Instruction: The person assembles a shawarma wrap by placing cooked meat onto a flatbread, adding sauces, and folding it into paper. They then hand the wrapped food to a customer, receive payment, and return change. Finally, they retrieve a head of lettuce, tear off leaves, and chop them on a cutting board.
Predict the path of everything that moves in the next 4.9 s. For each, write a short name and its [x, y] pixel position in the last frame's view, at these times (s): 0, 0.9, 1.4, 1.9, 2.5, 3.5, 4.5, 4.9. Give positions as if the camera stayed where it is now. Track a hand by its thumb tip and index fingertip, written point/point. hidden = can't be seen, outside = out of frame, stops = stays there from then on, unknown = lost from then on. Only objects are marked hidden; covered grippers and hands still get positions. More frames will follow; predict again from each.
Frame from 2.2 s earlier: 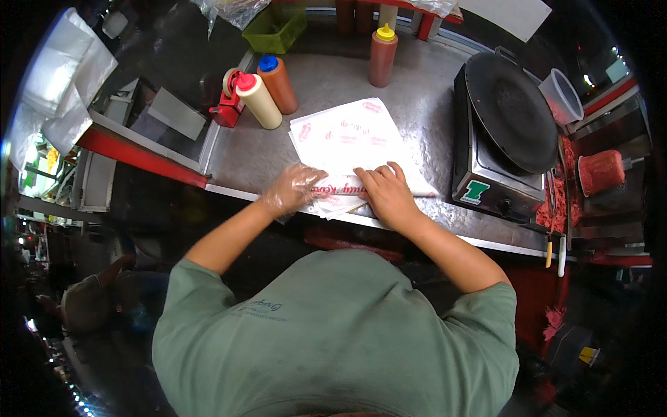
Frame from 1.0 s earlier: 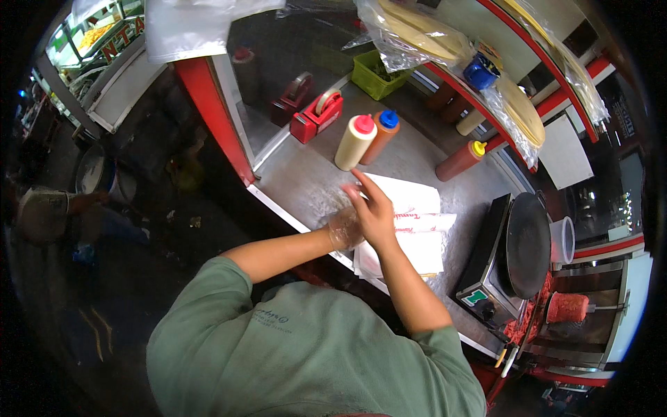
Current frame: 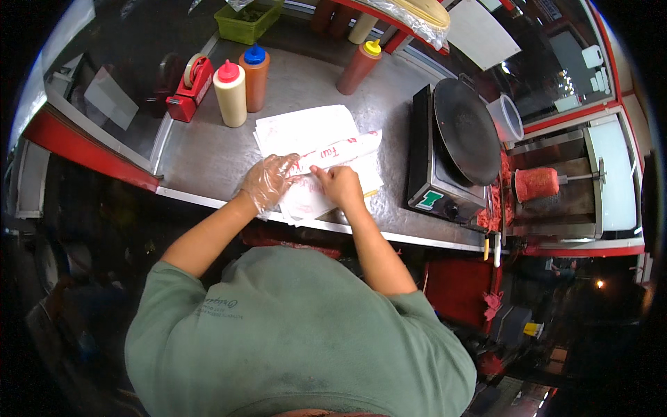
paper-wrapped shawarma roll: [325, 157] [321, 161] [325, 158] [343, 168] [367, 140] [352, 136] [338, 150] [334, 144]
left hand: [297, 177]/[303, 157] [304, 200]/[317, 177] [301, 192]/[310, 167] [332, 186]/[328, 150] [349, 180]/[349, 145] [336, 153]/[344, 144] [321, 187]/[318, 187] [316, 178]/[313, 179]
right hand: [315, 169]/[329, 184] [178, 94]/[178, 97] [193, 195]/[194, 198] [358, 169]/[355, 178] [353, 146]/[354, 137] [368, 154]/[366, 159] [175, 139]/[176, 142] [322, 165]/[323, 159]

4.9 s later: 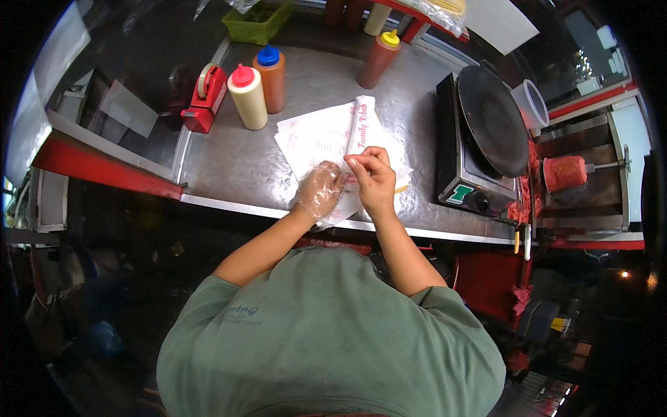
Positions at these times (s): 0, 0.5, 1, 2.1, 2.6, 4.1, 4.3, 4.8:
paper-wrapped shawarma roll: [360, 141] [365, 146] [362, 144] [350, 172] stops
left hand: [343, 177]/[340, 177] [339, 176]/[331, 178] [338, 177]/[331, 176] [284, 276]/[301, 266] unknown
right hand: [348, 163]/[349, 157] [372, 135]/[378, 123] [364, 139]/[359, 128] outside [75, 52]/[76, 47] unknown

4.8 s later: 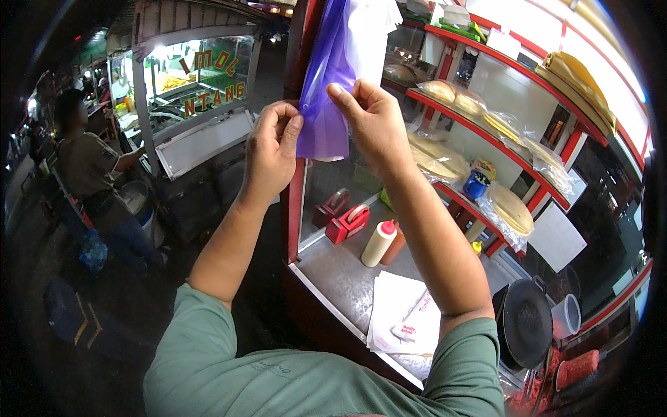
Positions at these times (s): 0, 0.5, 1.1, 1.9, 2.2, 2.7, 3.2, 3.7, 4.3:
paper-wrapped shawarma roll: [413, 316] [413, 316] [413, 316] [413, 316] [413, 316] [413, 316] [422, 306] [451, 352] [430, 309]
purple plastic bag: [325, 99] [334, 113] [315, 255] [440, 324] [429, 313] [385, 297] [434, 264] [464, 310] [446, 292]
left hand: [298, 119]/[295, 117] [305, 136]/[294, 110] [317, 182]/[282, 143] [385, 280]/[390, 285] [389, 314]/[380, 298] [357, 272]/[356, 272] [416, 263]/[416, 241] [435, 298]/[441, 285] [395, 321]/[395, 315]
right hand: [329, 90]/[345, 115] [330, 125]/[344, 142] [336, 284]/[336, 277] [449, 338]/[450, 333] [430, 327]/[441, 322] [408, 329]/[409, 326] [406, 318]/[426, 302] [437, 372]/[460, 342] [416, 321]/[435, 312]

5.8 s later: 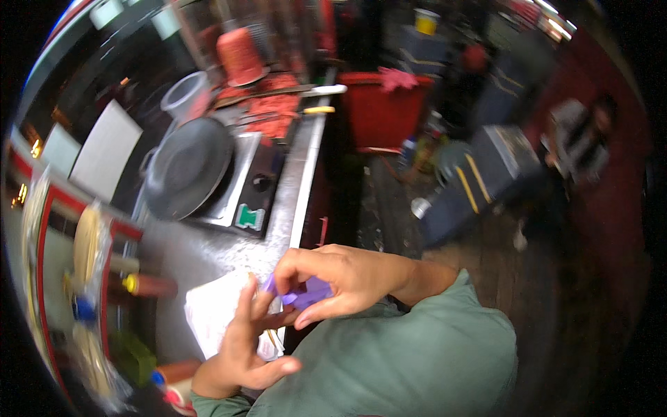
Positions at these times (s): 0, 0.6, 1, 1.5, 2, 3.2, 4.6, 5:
paper-wrapped shawarma roll: hidden [474, 284] [544, 267] [575, 289] [307, 397] stops
purple plastic bag: [300, 294] [471, 276] [545, 264] [575, 286] [307, 397] stops
wooden cash drawer with red handle: [322, 229] [322, 229] [322, 229] [322, 229] [322, 229] [336, 245] [348, 239] [348, 239]
yellow-green banknote: hidden [612, 194] [593, 211] [614, 218] [576, 346] [289, 275] [330, 239] [322, 290]
left hand: [304, 367]/[243, 273] [447, 266]/[451, 277] [493, 261]/[498, 265] [514, 295]/[516, 294] [520, 301]/[529, 282] [287, 285]/[297, 281] [337, 242]/[328, 244] [320, 299]/[316, 288]
right hand: [307, 325]/[285, 287] [550, 253]/[539, 243] [588, 208]/[580, 218] [608, 224]/[608, 220] [570, 338]/[583, 332] [354, 228]/[355, 233] [336, 236]/[334, 236] [316, 257]/[313, 256]

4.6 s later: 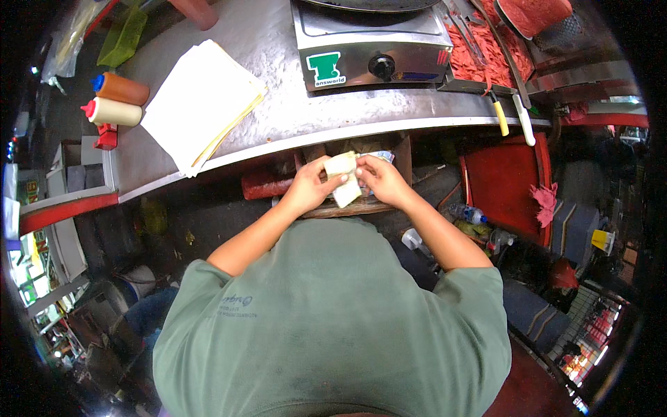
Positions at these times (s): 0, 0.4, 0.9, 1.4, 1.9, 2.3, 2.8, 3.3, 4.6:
yellow-green banknote: [343, 177] [270, 199] [248, 186] [288, 173] [351, 160] [332, 164] [328, 164] [334, 162] hidden
pale grey banknotes: hidden hidden hidden [350, 155] [359, 173] [354, 167] [364, 169] [371, 172] [154, 255]
left hand: [345, 180]/[341, 167] [269, 188]/[282, 176] [259, 174]/[275, 164] [305, 171]/[311, 161] [358, 160]/[349, 153] [337, 164]/[328, 152] [337, 164]/[329, 151] [344, 159]/[342, 155] [273, 239]/[280, 228]
right hand: [354, 172]/[354, 169] [327, 148]/[329, 144] [335, 144]/[337, 144] [363, 164]/[365, 160] [369, 162]/[374, 158] [366, 159]/[375, 144] [372, 159]/[389, 146] [382, 159]/[392, 148] [148, 248]/[148, 246]

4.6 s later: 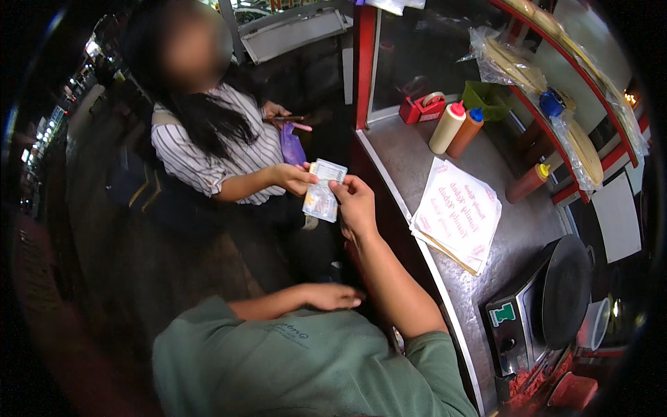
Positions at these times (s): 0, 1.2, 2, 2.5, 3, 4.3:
wooden cash drawer with red handle: [413, 350] [413, 350] [419, 337] [420, 328] hidden [457, 318]
stack of printed wrapping papers: [457, 215] [457, 215] [457, 215] [457, 215] [457, 215] [480, 154]
left hand: [357, 305]/[360, 303] [396, 320]/[411, 311] [393, 314]/[400, 310] [431, 302]/[442, 296] [431, 127]/[414, 99] [437, 125]/[450, 127]
right hand: [332, 183]/[332, 180] [414, 367]/[447, 377] [383, 341]/[388, 342] [415, 327]/[417, 332] [445, 308]/[446, 296] [524, 153]/[528, 148]

